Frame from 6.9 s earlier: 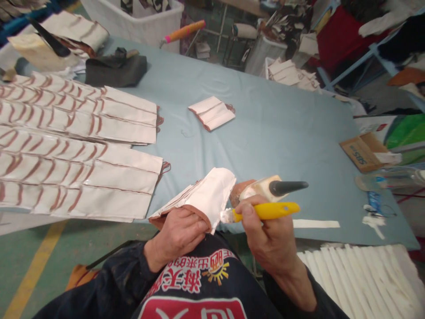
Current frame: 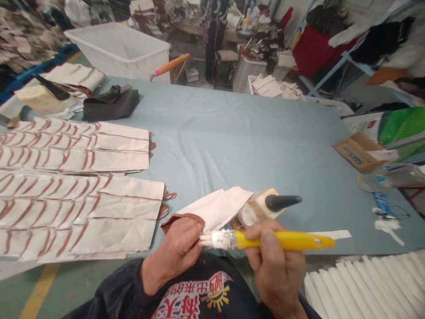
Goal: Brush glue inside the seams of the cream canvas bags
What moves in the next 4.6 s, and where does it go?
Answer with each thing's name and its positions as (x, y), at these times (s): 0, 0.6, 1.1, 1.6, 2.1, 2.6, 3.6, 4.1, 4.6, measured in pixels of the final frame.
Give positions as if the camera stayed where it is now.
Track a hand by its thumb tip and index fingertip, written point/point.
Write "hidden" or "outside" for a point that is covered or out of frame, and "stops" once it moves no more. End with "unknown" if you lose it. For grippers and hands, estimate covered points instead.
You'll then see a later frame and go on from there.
yellow-handled glue brush: (267, 239) (256, 215) (259, 224) (254, 226) (259, 252) (247, 217) (256, 251) (267, 244) (254, 298)
cream canvas bag with brown trim: (209, 214) (209, 212) (211, 229) (212, 236) (211, 240) (203, 241) (208, 236) (211, 254) (201, 263)
left hand: (197, 233)/(201, 247) (197, 226)/(196, 244) (209, 223)/(203, 230) (208, 230)/(207, 235) (208, 232)/(210, 233) (205, 245)/(208, 256) (189, 249)/(188, 271) (194, 253)/(198, 248) (196, 261)/(203, 243)
right hand: (261, 228)/(242, 241) (259, 203)/(245, 218) (240, 216)/(229, 222) (241, 221)/(231, 222) (241, 236)/(233, 230) (247, 221)/(236, 209) (250, 244)/(234, 248) (261, 233)/(243, 242) (233, 286)/(224, 279)

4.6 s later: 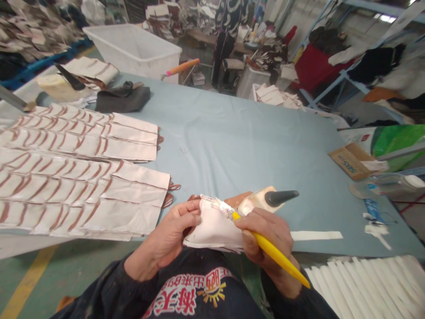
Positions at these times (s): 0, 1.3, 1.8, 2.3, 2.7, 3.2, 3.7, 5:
yellow-handled glue brush: (262, 242) (308, 255) outside (295, 273) (297, 243) (297, 242) (284, 234) (275, 239)
cream canvas bag with brown trim: (214, 226) (220, 251) (219, 229) (221, 228) (235, 245) (232, 236) (227, 237) (228, 242)
left hand: (211, 221)/(214, 213) (206, 252)/(196, 268) (213, 250)/(209, 266) (221, 243)/(217, 259) (222, 237)/(221, 244) (224, 236)/(226, 242) (224, 229)/(226, 231) (231, 231)/(226, 234)
right hand: (245, 233)/(236, 232) (296, 241)/(275, 239) (261, 311)/(241, 303) unknown

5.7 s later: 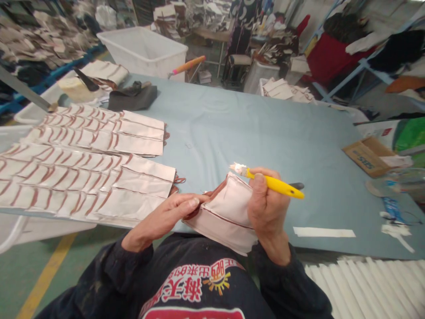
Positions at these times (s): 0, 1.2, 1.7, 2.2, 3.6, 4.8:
yellow-handled glue brush: (267, 182) (271, 204) (265, 202) (267, 192) (241, 178) (263, 185)
cream canvas bag with brown trim: (222, 213) hidden (221, 195) (222, 188) (218, 200) (221, 205)
right hand: (259, 176)/(248, 173) (270, 196)/(253, 206) (267, 194)/(251, 204) (269, 179)/(254, 194) (238, 175)/(231, 174) (266, 180)/(252, 185)

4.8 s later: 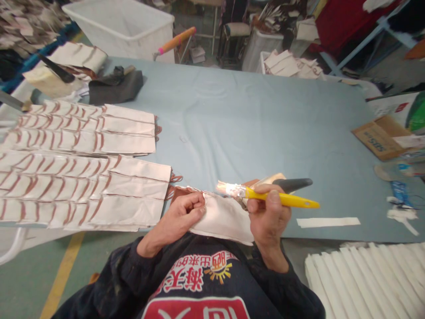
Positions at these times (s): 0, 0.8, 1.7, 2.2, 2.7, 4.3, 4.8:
yellow-handled glue brush: (267, 196) (253, 211) (271, 237) (231, 194) (242, 185) (249, 271) (259, 250)
cream canvas bag with brown trim: (219, 217) (211, 230) (207, 229) (196, 224) (209, 217) (206, 211) (207, 212)
left hand: (207, 209)/(197, 215) (206, 220)/(199, 221) (195, 221)/(200, 216) (200, 218)/(208, 214) (198, 218)/(200, 223) (200, 221)/(193, 239) (207, 215)/(201, 226)
right hand: (270, 190)/(254, 195) (242, 207)/(233, 208) (246, 226)/(236, 218) (229, 192)/(221, 189) (241, 181)/(230, 183) (229, 261)/(218, 257) unknown

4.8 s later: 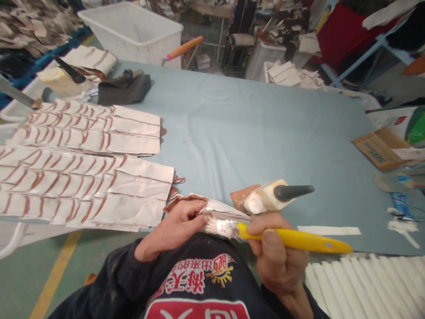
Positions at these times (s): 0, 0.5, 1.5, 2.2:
yellow-handled glue brush: (266, 250) (273, 235) (253, 218) (245, 233)
cream canvas bag with brown trim: (212, 214) (224, 219) (223, 214) (230, 204)
left hand: (212, 216)/(206, 227) (222, 218)/(226, 218) (219, 210)/(221, 209) (219, 205)/(221, 208)

